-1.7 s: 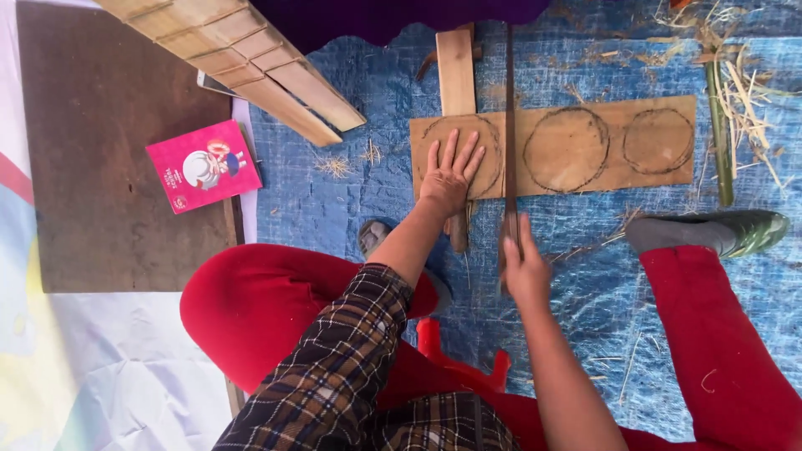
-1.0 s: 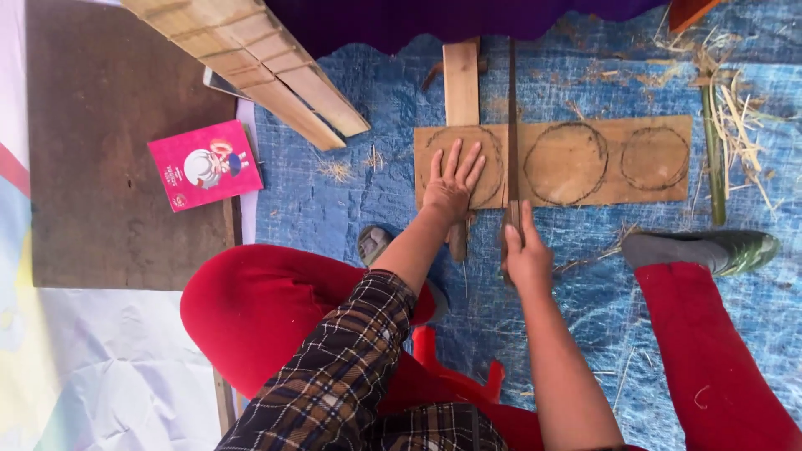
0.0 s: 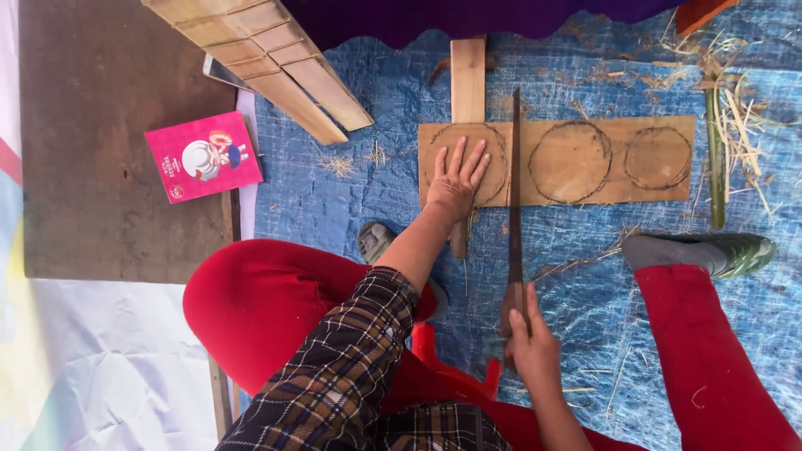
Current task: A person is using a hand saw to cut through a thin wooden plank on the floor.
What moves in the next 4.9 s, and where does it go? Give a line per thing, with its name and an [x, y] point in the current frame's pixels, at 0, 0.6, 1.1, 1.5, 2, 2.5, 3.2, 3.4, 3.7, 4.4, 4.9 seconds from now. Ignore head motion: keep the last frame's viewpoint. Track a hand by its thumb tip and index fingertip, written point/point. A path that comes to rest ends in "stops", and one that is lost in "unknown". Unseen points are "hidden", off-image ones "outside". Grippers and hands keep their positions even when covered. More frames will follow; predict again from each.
hand saw with wooden handle: [515, 232] [514, 226] [515, 212] [519, 144] [519, 163] [514, 213] [516, 186] [519, 141] [515, 216] [515, 215] [517, 147]
right hand: [515, 306]/[530, 282] [510, 309]/[527, 282] [508, 289]/[526, 264] [513, 221]/[529, 198] [512, 246]/[528, 222] [504, 297]/[522, 271] [509, 269]/[526, 242] [513, 214]/[529, 190] [510, 293]/[526, 270] [509, 298]/[525, 272] [513, 226]/[530, 203]

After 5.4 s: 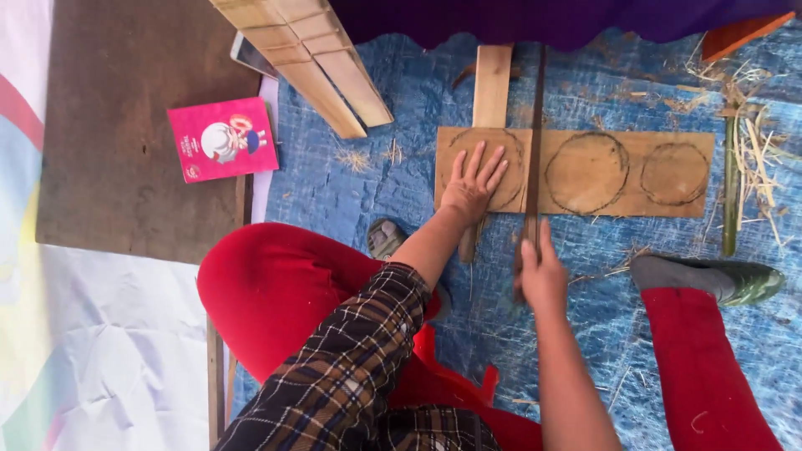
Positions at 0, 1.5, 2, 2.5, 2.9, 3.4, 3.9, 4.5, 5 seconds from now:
hand saw with wooden handle: [534, 169] [531, 217] [536, 231] [542, 219] [542, 229] [518, 246] [528, 222] [529, 218] [526, 231]
left hand: [480, 189]/[504, 158] [480, 187]/[506, 155] [479, 210]/[508, 154] [484, 197]/[508, 155] [473, 231]/[511, 154] [485, 189]/[508, 153] [484, 192]/[509, 156] [481, 186]/[510, 153] [481, 186]/[508, 156]
right hand: [523, 244]/[543, 223] [504, 305]/[530, 295] [523, 343]/[556, 306] [542, 320]/[565, 287] [537, 326]/[561, 294] [500, 331]/[515, 308] [515, 301]/[536, 275] [515, 294]/[536, 271] [513, 310]/[532, 285]

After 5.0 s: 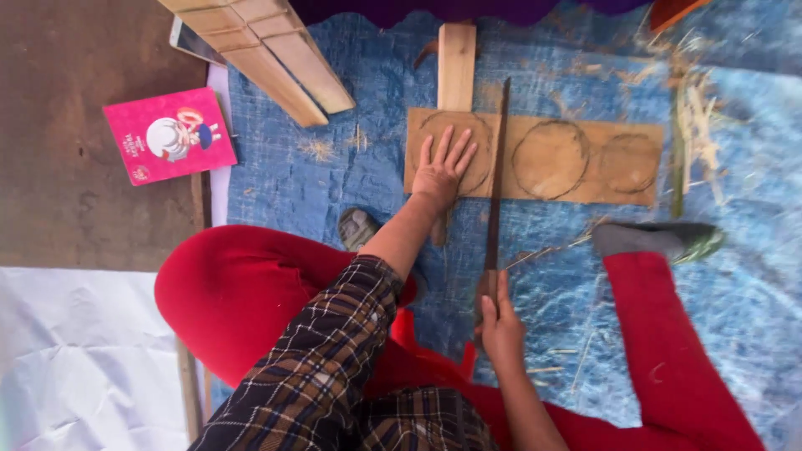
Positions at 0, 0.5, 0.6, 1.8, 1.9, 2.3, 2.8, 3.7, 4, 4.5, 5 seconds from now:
hand saw with wooden handle: [494, 219] [500, 228] [505, 217] [512, 212] [519, 165] [509, 215] [509, 217] [520, 159] [513, 217] [509, 207] [512, 190]
thin wooden plank with three drawn circles: [535, 157] [533, 182] [539, 174] [553, 166] stops
left hand: [449, 178]/[474, 148] [463, 193]/[481, 162] [466, 187]/[486, 154] [463, 181]/[489, 150] [463, 183]/[489, 150] [462, 184]/[487, 152] [459, 182]/[485, 151] [465, 194]/[487, 148] [465, 185]/[489, 149] [458, 180]/[485, 150] [459, 178]/[485, 148]
right hand: [485, 297]/[502, 271] [510, 273]/[500, 267] [505, 276]/[512, 256] [504, 280]/[521, 257] [504, 246]/[523, 222] [498, 289]/[515, 264] [501, 291]/[518, 266] [508, 231]/[527, 205] [502, 293]/[520, 266] [498, 287]/[516, 262] [502, 266]/[519, 242]

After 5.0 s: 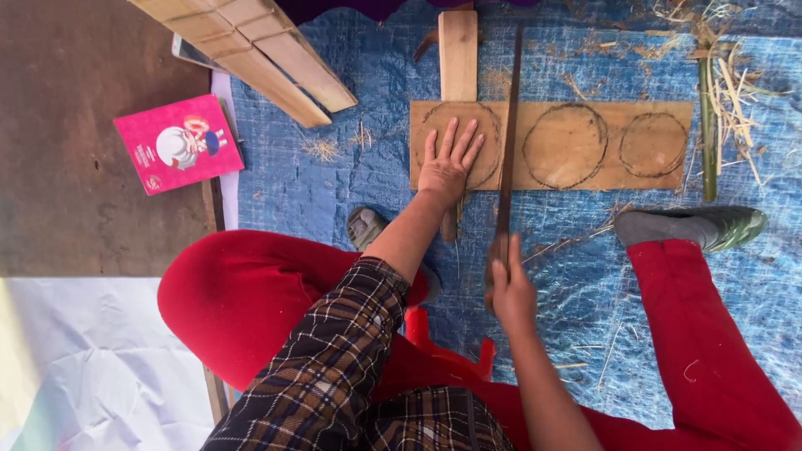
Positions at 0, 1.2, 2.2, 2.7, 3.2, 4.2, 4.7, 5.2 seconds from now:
hand saw with wooden handle: [506, 178] [508, 168] [512, 141] [505, 184] [510, 208] [503, 211] [523, 221] [510, 225]
left hand: [453, 166]/[480, 133] [455, 172]/[480, 136] [455, 168]/[481, 133] [456, 169]/[478, 136] [461, 168]/[482, 133] [459, 166]/[480, 133] [465, 167]/[482, 132] [453, 204]/[484, 131]
right hand: [497, 258]/[515, 232] [501, 248]/[519, 222] [502, 217]/[521, 190] [496, 262]/[515, 235] [500, 284]/[520, 258] [491, 289]/[510, 260] [517, 329]/[560, 278] [500, 332]/[533, 290]

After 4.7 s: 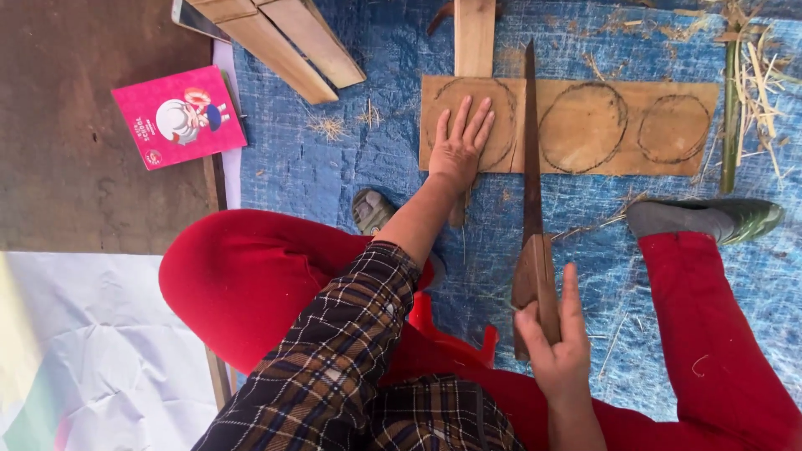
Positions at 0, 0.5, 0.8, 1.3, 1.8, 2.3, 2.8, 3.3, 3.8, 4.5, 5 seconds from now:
hand saw with wooden handle: [533, 207] [518, 211] [529, 187] [531, 176] [527, 197] [523, 203] [537, 203] [527, 212] [529, 233] [530, 219] [540, 229]
left hand: [471, 148]/[491, 111] [458, 187]/[493, 109] [471, 144]/[491, 108] [469, 147]/[494, 112] [473, 147]/[494, 110] [468, 178]/[495, 112] [479, 147]/[499, 113] [482, 148]/[496, 112] [485, 149]/[498, 114] [492, 146]/[506, 110] [480, 136]/[468, 98]
right hand: [523, 318]/[569, 267] [504, 320]/[539, 279] [527, 289]/[551, 253] [518, 275]/[545, 242] [515, 299]/[542, 263] [512, 296]/[542, 257] [529, 307]/[554, 270] [514, 313]/[545, 275] [514, 327]/[544, 287] [509, 297]/[538, 262] [533, 312]/[561, 277]

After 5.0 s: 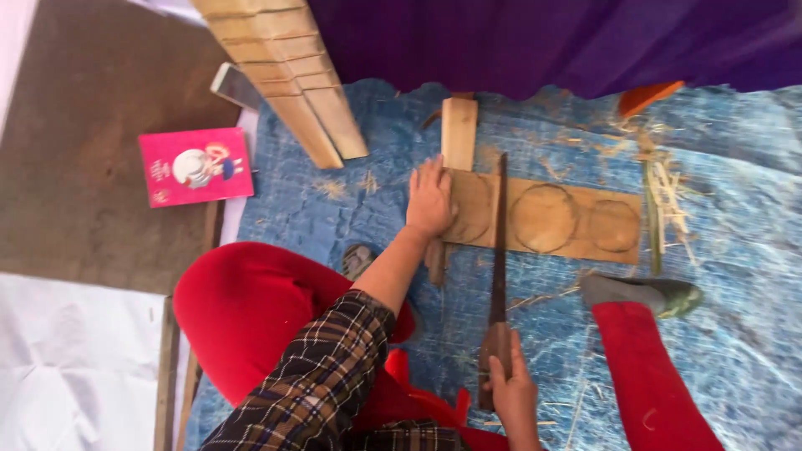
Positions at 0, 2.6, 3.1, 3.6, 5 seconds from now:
hand saw with wooden handle: [499, 286] hidden hidden [530, 230] [497, 255]
left hand: [452, 206]/[444, 175] [331, 319]/[288, 267] [427, 346]/[419, 339] [458, 228]/[443, 198] [455, 223]/[467, 194]

